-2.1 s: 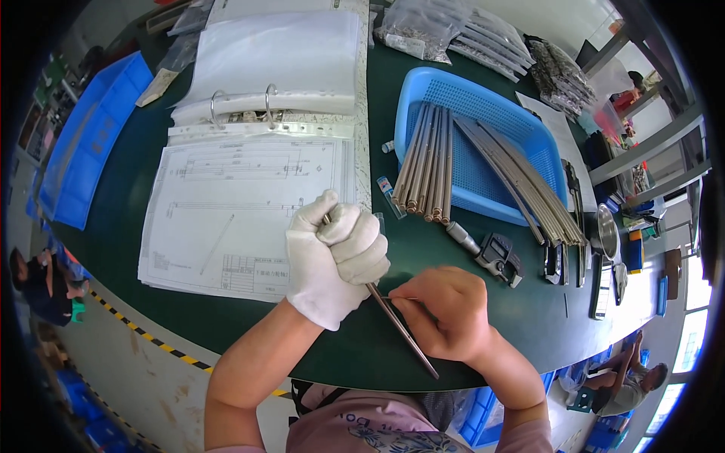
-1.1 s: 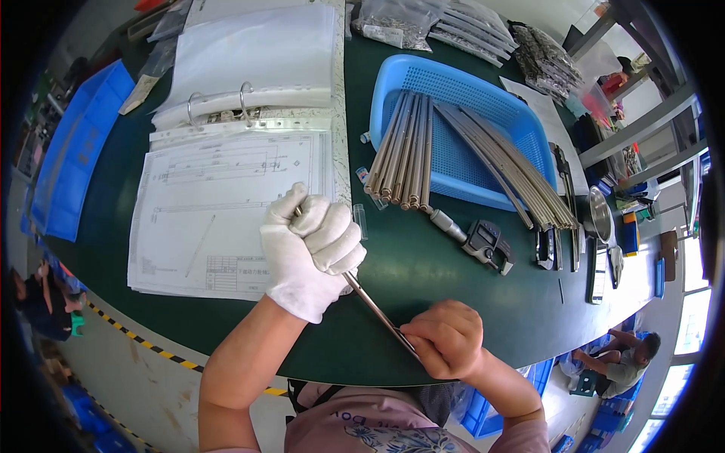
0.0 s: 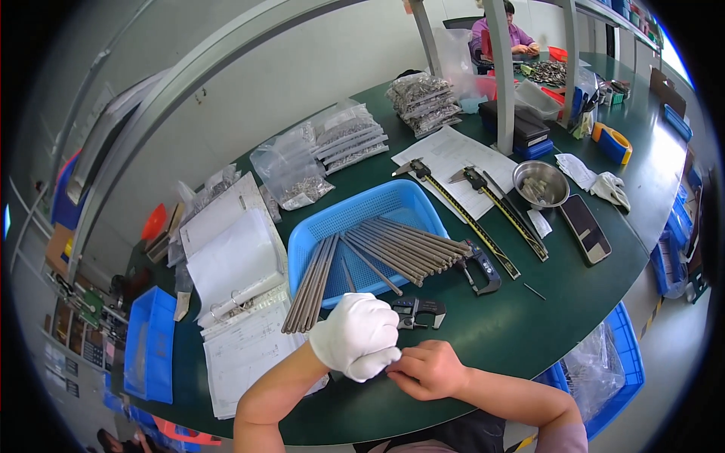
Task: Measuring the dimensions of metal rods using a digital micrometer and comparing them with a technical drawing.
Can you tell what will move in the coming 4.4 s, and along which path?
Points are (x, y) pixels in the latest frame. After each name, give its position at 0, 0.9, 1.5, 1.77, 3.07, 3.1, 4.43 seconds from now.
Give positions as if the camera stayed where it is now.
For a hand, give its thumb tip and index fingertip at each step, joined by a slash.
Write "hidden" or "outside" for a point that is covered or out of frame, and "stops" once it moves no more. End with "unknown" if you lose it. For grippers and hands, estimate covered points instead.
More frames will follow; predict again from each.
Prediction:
long steel rod: hidden (330, 273) (246, 305) (260, 364) (334, 381) stops
thin metal pin gauge: hidden hidden hidden (395, 369) (332, 374) (332, 374) (366, 397)
left hand: (393, 356)/(374, 346) (331, 311)/(327, 295) (171, 310)/(207, 307) (162, 324)/(184, 343) (290, 336)/(295, 355) (290, 336)/(295, 355) (286, 337)/(290, 359)
right hand: (395, 374)/(398, 371) (390, 385)/(393, 381) (393, 379)/(393, 376) (403, 371)/(402, 369) (340, 373)/(335, 369) (341, 372)/(336, 369) (373, 397)/(368, 392)

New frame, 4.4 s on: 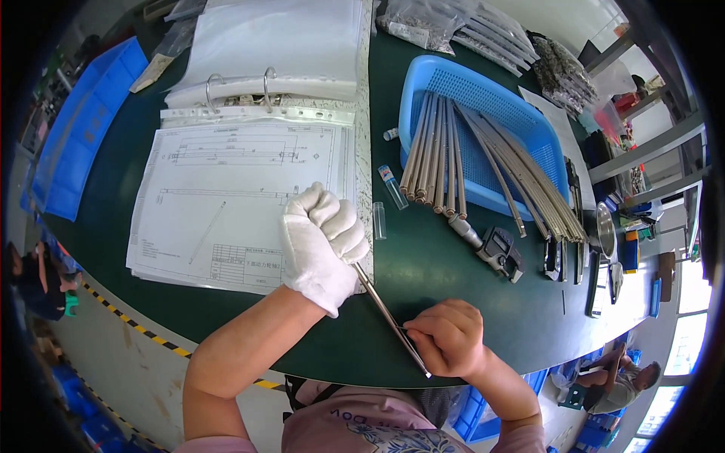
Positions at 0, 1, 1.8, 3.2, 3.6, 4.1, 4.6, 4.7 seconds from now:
thin metal pin gauge: (403, 328) (395, 326) (387, 340) (368, 286) hidden hidden hidden hidden
left hand: (320, 184)/(311, 224) (319, 174)/(310, 219) (310, 167)/(314, 227) (323, 180)/(314, 229) stops
right hand: (410, 331)/(414, 324) (406, 329)/(406, 327) (402, 344)/(403, 338) (390, 293)/(376, 281) (412, 291)/(377, 291) (399, 294)/(386, 291) (388, 291)/(409, 296) (388, 291)/(409, 296)

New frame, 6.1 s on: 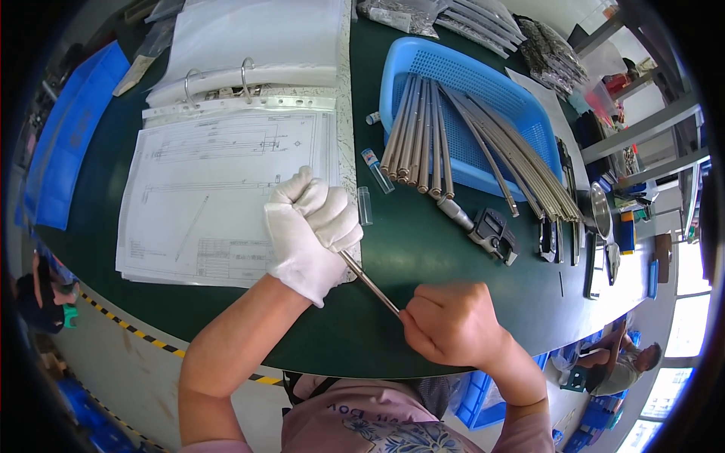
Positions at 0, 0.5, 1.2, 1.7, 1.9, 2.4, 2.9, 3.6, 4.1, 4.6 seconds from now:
long steel rod: (365, 279) (405, 364) hidden hidden hidden hidden hidden hidden hidden hidden
long steel rod: hidden hidden hidden hidden (441, 121) (507, 106) (333, 222) (358, 261) stops
thin metal pin gauge: hidden (465, 288) (436, 309) (436, 307) (435, 307) (435, 305) (421, 301) (399, 294) (403, 294) (401, 301)
right hand: (408, 319)/(431, 324) (473, 289)/(475, 296) (441, 318)/(447, 316) (437, 322)/(448, 321) (436, 325)/(446, 323) (439, 314)/(447, 313) (451, 307)/(459, 312) (413, 298)/(425, 304) (414, 296)/(426, 302) (408, 302)/(423, 307)

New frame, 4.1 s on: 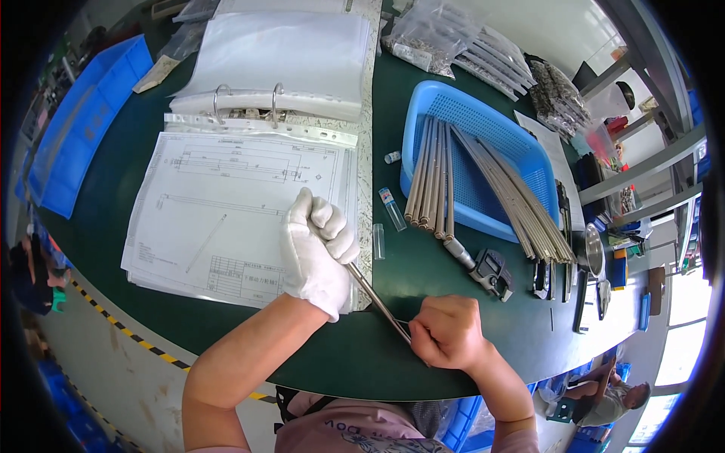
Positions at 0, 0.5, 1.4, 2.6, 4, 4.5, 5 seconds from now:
long steel rod: (369, 291) (366, 290) (365, 290) (365, 296) (364, 305) stops
thin metal pin gauge: (404, 322) (402, 327) hidden (387, 300) (373, 305) (403, 341) (397, 343)
left hand: (305, 190)/(312, 224) (302, 191)/(305, 230) (305, 191)/(308, 231) (311, 178)/(303, 234) (309, 187)/(301, 248) stops

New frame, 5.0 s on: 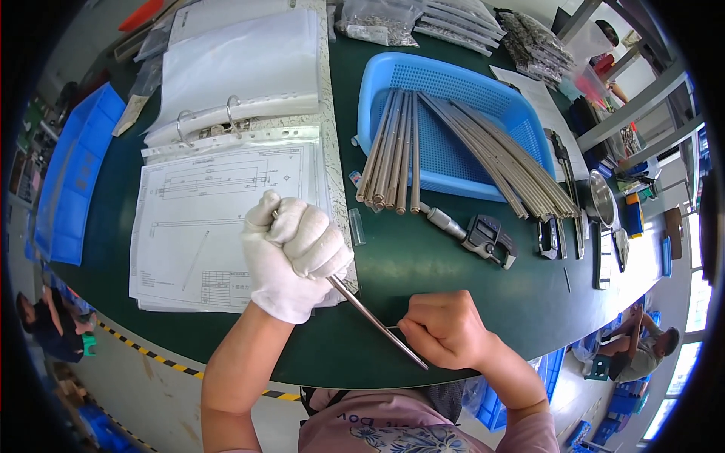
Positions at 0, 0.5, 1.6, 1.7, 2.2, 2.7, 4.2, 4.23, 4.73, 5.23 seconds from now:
long steel rod: (348, 294) (352, 311) hidden hidden hidden hidden hidden hidden hidden hidden
thin metal pin gauge: (393, 327) (380, 323) (523, 304) (523, 305) (506, 307) (427, 256) (387, 323) (387, 322) (370, 273) (280, 195)
clear plastic tube: (357, 226) (357, 226) (357, 226) (357, 226) (357, 226) hidden (365, 319) (365, 319) (307, 283) (225, 212)
left hand: (269, 187)/(271, 245) (246, 190)/(252, 243) (514, 185)/(526, 175) (454, 165)/(471, 158) (356, 244)/(341, 204) (373, 286)/(383, 265) (373, 318)/(375, 316) (373, 318)/(375, 317) (325, 270)/(324, 273) (257, 208)/(251, 206)
right hand: (406, 325)/(421, 332) (400, 323)/(407, 328) (514, 325)/(514, 315) (513, 325)/(512, 316) (499, 326)/(497, 320) (424, 293)/(419, 273) (399, 327)/(392, 303) (398, 328)/(392, 303) (431, 301)/(436, 287) (360, 126)/(346, 119)

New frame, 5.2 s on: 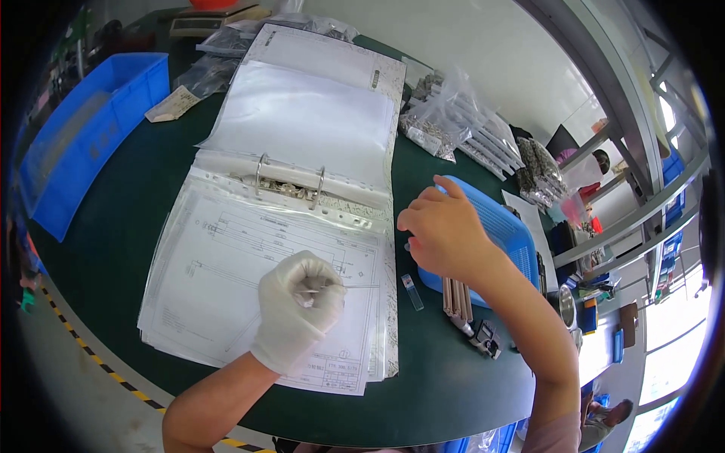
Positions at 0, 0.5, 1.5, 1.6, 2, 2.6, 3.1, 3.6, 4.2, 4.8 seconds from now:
thin metal pin gauge: (360, 287) (362, 288) (365, 323) (365, 326) hidden hidden hidden hidden hidden hidden
clear plastic tube: (314, 292) (315, 293) (344, 322) (357, 327) (373, 333) (368, 369) (357, 350) (382, 396) (434, 396) (433, 394)
small labelled tube cap: (408, 246) (394, 252) (393, 330) (396, 330) (389, 332) (375, 369) (353, 343) (371, 390) (423, 392) (427, 392)
clear vial with blue label: (412, 292) (412, 292) (412, 292) (412, 292) (412, 292) (412, 292) (387, 340) hidden hidden (444, 393)
thin metal pin gauge: (528, 363) (528, 363) (528, 363) (528, 363) (528, 363) (528, 363) (528, 363) (528, 363) (507, 371) (472, 382)
left hand: (330, 291)/(330, 290) (338, 294)/(340, 291) (363, 326)/(362, 320) (373, 336)/(372, 323) (373, 339)/(369, 332) (392, 382)/(356, 372) (391, 356)/(382, 343) (383, 399)/(373, 399) (428, 400)/(428, 396) (436, 404)/(434, 394)
right hand: (417, 237)/(408, 228) (408, 260)/(393, 254) (408, 338)/(405, 325) (409, 336)/(409, 325) (409, 338)/(409, 331) (400, 353)/(410, 334) (401, 356)/(378, 356) (409, 392)/(403, 381) (511, 362)/(513, 363) (467, 382)/(465, 376)

